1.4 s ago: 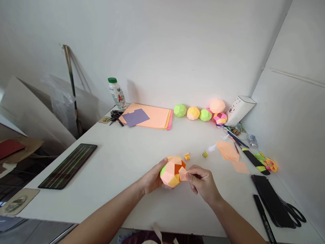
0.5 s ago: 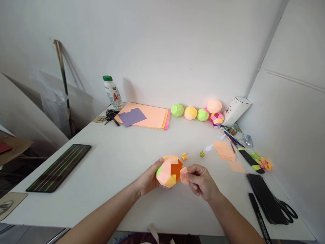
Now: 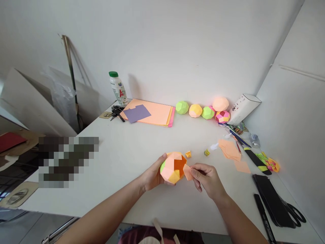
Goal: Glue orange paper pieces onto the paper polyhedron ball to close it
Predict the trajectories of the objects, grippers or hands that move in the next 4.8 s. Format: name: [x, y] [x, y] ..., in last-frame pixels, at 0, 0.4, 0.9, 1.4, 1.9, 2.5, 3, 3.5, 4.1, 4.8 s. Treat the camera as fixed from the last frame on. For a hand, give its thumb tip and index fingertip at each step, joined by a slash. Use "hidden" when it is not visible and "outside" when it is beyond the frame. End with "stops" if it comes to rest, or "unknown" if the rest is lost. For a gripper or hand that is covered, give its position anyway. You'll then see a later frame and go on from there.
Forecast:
open peach, yellow and green paper ball: [173, 168] [160, 155] [162, 156] stops
left hand: [168, 152]/[181, 162] [147, 145]/[168, 148] [147, 146]/[170, 149] [149, 146]/[171, 149] stops
right hand: [191, 169]/[188, 173] [193, 164]/[190, 167] [189, 168]/[187, 170] stops

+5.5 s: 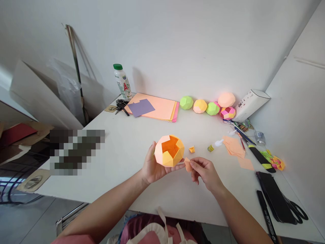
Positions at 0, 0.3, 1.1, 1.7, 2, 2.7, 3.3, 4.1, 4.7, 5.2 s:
open peach, yellow and green paper ball: [170, 151] [169, 151] [170, 153] [171, 154] [172, 155] [176, 163] stops
folded peach paper piece: [188, 165] [188, 165] [188, 167] [189, 168] [192, 166] [189, 172] stops
left hand: [156, 139]/[177, 144] [156, 140]/[177, 144] [157, 140]/[178, 146] [158, 141]/[179, 147] [162, 142]/[178, 147] [174, 149]/[181, 157] stops
right hand: [190, 161]/[188, 166] [190, 162]/[188, 166] [189, 164]/[190, 170] [188, 166]/[189, 172] [193, 164]/[194, 172] [190, 171]/[194, 178] stops

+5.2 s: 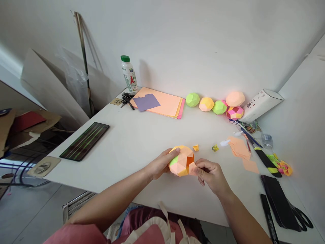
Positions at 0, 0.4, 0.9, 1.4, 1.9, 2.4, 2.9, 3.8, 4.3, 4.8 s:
open peach, yellow and green paper ball: [181, 161] [182, 164] [183, 165] [184, 164] [185, 165] [185, 163] [185, 164] [185, 167] stops
folded peach paper piece: [192, 169] [191, 172] [190, 172] [192, 173] [190, 175] [190, 175] [190, 177] stops
left hand: [181, 147]/[187, 155] [183, 150]/[189, 159] [182, 150]/[190, 160] [181, 152]/[189, 158] [183, 155]/[188, 156] [181, 155]/[186, 153] [182, 159]/[186, 151] stops
right hand: [193, 168]/[198, 176] [191, 171]/[194, 178] [193, 169]/[193, 177] [194, 169]/[196, 179] [191, 173]/[191, 179] [192, 173]/[190, 178] [192, 176]/[189, 178] [191, 176]/[190, 185] stops

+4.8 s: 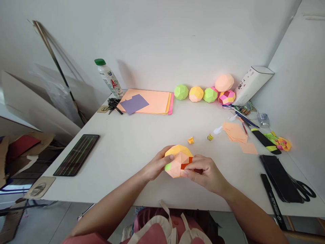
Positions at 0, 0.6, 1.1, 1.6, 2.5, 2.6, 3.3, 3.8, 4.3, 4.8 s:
folded peach paper piece: [183, 173] [183, 172] [183, 173] [183, 173] [183, 169] [183, 170] [184, 166] [183, 162] stops
left hand: [175, 153]/[180, 148] [175, 152]/[180, 148] [175, 154]/[180, 148] [176, 153]/[181, 152] [176, 149]/[188, 157] [176, 149]/[188, 157] [174, 146]/[188, 157] [170, 142]/[188, 157] [169, 150]/[174, 143] [181, 167]/[177, 146]
right hand: [184, 170]/[187, 180] [184, 170]/[183, 179] [184, 170]/[183, 178] [183, 170]/[185, 173] [186, 166]/[184, 169] [186, 166]/[185, 170] [192, 162]/[191, 159] [188, 160]/[188, 164] [186, 159]/[187, 167] [187, 161]/[188, 169]

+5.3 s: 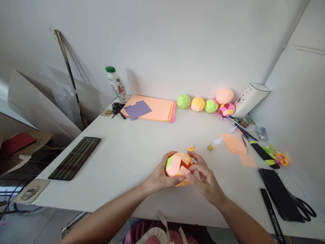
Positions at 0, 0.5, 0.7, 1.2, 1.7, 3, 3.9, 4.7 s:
left hand: [184, 177]/[178, 154] [183, 181]/[178, 153] [183, 181]/[177, 152] [181, 178]/[178, 152] [181, 173]/[178, 154] [176, 158]/[180, 161] [178, 161]/[182, 162] [174, 160]/[175, 156]
right hand: [187, 173]/[188, 177] [187, 175]/[189, 182] [187, 175]/[189, 182] [186, 176]/[188, 181] [185, 177]/[188, 182] [186, 177]/[186, 179] [186, 177]/[185, 184] [188, 174]/[192, 180]

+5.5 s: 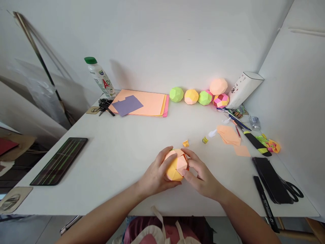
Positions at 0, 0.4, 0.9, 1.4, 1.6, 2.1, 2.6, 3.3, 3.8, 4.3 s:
right hand: [182, 169]/[183, 175] [183, 170]/[182, 174] [183, 170]/[181, 174] [183, 169]/[182, 175] [182, 170]/[183, 176] [180, 177]/[177, 177] [182, 169]/[183, 176] [180, 171]/[183, 178] [180, 169]/[182, 177] [176, 175]/[180, 177]

